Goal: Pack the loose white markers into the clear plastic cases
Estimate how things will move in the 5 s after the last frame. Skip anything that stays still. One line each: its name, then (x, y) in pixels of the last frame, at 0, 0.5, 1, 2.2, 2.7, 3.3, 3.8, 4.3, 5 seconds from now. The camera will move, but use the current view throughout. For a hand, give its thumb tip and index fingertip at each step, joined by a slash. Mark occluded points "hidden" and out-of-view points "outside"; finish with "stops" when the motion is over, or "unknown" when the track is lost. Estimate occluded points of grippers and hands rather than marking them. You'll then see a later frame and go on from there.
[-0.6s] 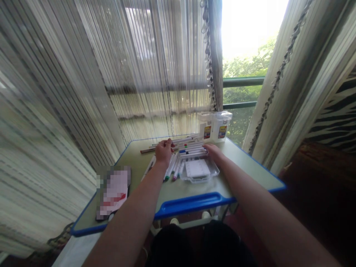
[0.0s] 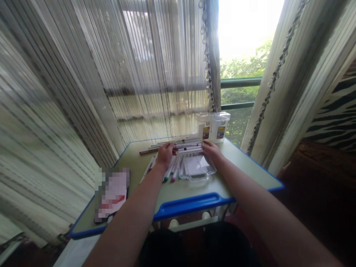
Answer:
clear plastic hinged marker case: (195, 158) (196, 153) (195, 155) (197, 154) (197, 153) (196, 151) (192, 147) stops
white marker with brownish cap: (187, 147) (186, 147) (191, 150) (195, 152) (195, 151) (195, 149) (191, 144) stops
left hand: (175, 142)/(177, 146) (170, 140)/(172, 143) (182, 146)/(182, 144) (187, 157)/(188, 156) (187, 152)/(185, 147) (186, 149)/(187, 151) (185, 148)/(184, 148) stops
right hand: (201, 145)/(202, 141) (204, 140)/(204, 139) (202, 141)/(203, 141) (204, 139)/(203, 140) (205, 138)/(204, 139) (206, 136)/(205, 136) (201, 144)/(200, 133) (201, 149)/(200, 132) (202, 149)/(200, 134)

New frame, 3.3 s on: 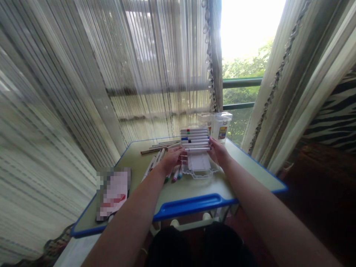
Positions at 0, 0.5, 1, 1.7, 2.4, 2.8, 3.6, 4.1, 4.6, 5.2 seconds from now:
white marker with brownish cap: (196, 149) (192, 144) (192, 143) (192, 144) (192, 145) (192, 146) (190, 145) (191, 146) (193, 147) (196, 148)
left hand: (187, 149)/(188, 151) (186, 148)/(185, 149) (185, 149)/(185, 149) (185, 149)/(185, 150) (185, 149)/(185, 150) (186, 148)/(185, 150) (187, 150)/(184, 151) (188, 150)/(185, 151) (186, 146)/(186, 151) (177, 155)/(178, 155)
right hand: (208, 137)/(207, 137) (203, 145)/(201, 133) (202, 150)/(202, 133) (203, 150)/(202, 134) (202, 150)/(201, 135) (202, 148)/(201, 135) (200, 150)/(200, 134) (199, 151)/(200, 133) (205, 137)/(200, 135) (208, 139)/(205, 141)

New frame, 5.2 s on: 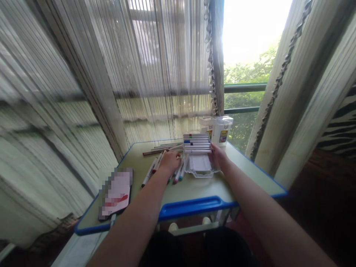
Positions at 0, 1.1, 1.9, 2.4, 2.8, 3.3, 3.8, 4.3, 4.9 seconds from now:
white marker with mint-green cap: hidden hidden (170, 145) (178, 146) (189, 152) (192, 154) (196, 153) stops
left hand: (179, 157)/(179, 156) (184, 162)/(179, 162) (168, 143)/(169, 145) (175, 143)/(171, 143) (185, 151)/(183, 150) (186, 156)/(187, 154) (189, 156)/(190, 152) (188, 154)/(190, 152) (184, 156)/(189, 153)

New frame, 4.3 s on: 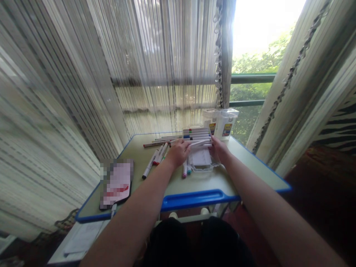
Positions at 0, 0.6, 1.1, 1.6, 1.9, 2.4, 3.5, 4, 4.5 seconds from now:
white marker with mint-green cap: (197, 145) (197, 145) (197, 145) (197, 147) (198, 149) (198, 148) (199, 146) (194, 144) (192, 149)
left hand: (190, 147)/(192, 145) (185, 149)/(191, 146) (186, 147)/(192, 144) (190, 150)/(196, 146) (190, 151)/(195, 150) (190, 149)/(192, 147) (184, 141)/(182, 139) (187, 146)/(181, 135) (182, 138)/(184, 139)
right hand: (209, 135)/(208, 138) (209, 135)/(207, 138) (209, 134)/(208, 138) (208, 135)/(206, 137) (208, 135)/(206, 137) (209, 135)/(206, 136) (210, 134)/(207, 134) (204, 148)/(203, 129) (203, 148)/(199, 132)

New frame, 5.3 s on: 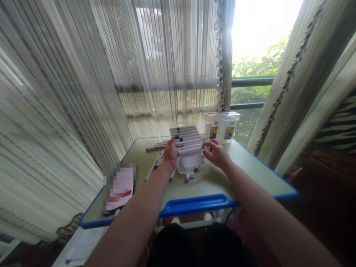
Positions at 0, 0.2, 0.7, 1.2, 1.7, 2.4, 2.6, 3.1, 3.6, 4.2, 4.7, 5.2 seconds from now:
white marker with mint-green cap: (190, 151) (190, 151) (192, 145) (207, 136) (216, 146) (215, 145) (192, 148) (193, 150) (193, 151) (192, 150) (189, 150) (188, 152)
right hand: (203, 151)/(201, 148) (203, 151)/(201, 147) (207, 146)/(204, 145) (222, 141)/(222, 138) (222, 144)/(221, 138) (217, 145)/(220, 136) (202, 152)/(203, 146) (191, 159)/(187, 156) (191, 160)/(182, 158) (192, 158)/(184, 157) (205, 146)/(203, 140) (200, 149)/(201, 148)

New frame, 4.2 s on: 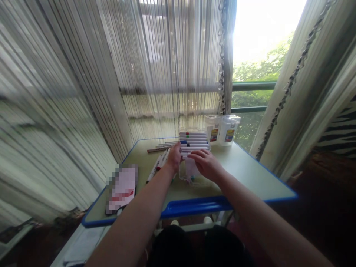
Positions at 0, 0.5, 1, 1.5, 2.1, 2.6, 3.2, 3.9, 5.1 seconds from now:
clear plastic hinged marker case: (194, 154) (190, 151) (190, 152) (192, 153) (196, 149) (195, 149) (198, 148) (199, 154) (203, 151)
left hand: (180, 139)/(186, 143) (175, 140)/(180, 141) (176, 139)/(181, 141) (181, 140)/(184, 142) (189, 151)/(189, 141) (189, 152)/(188, 141) (191, 152)/(186, 138) (192, 155)/(192, 146) (182, 158)/(181, 157)
right hand: (194, 160)/(186, 159) (207, 148)/(205, 142) (202, 151)/(203, 150) (201, 151)/(202, 150) (206, 150)/(207, 148) (206, 152)/(205, 147) (205, 149)/(205, 145) (207, 151)/(205, 144) (212, 149)/(211, 146)

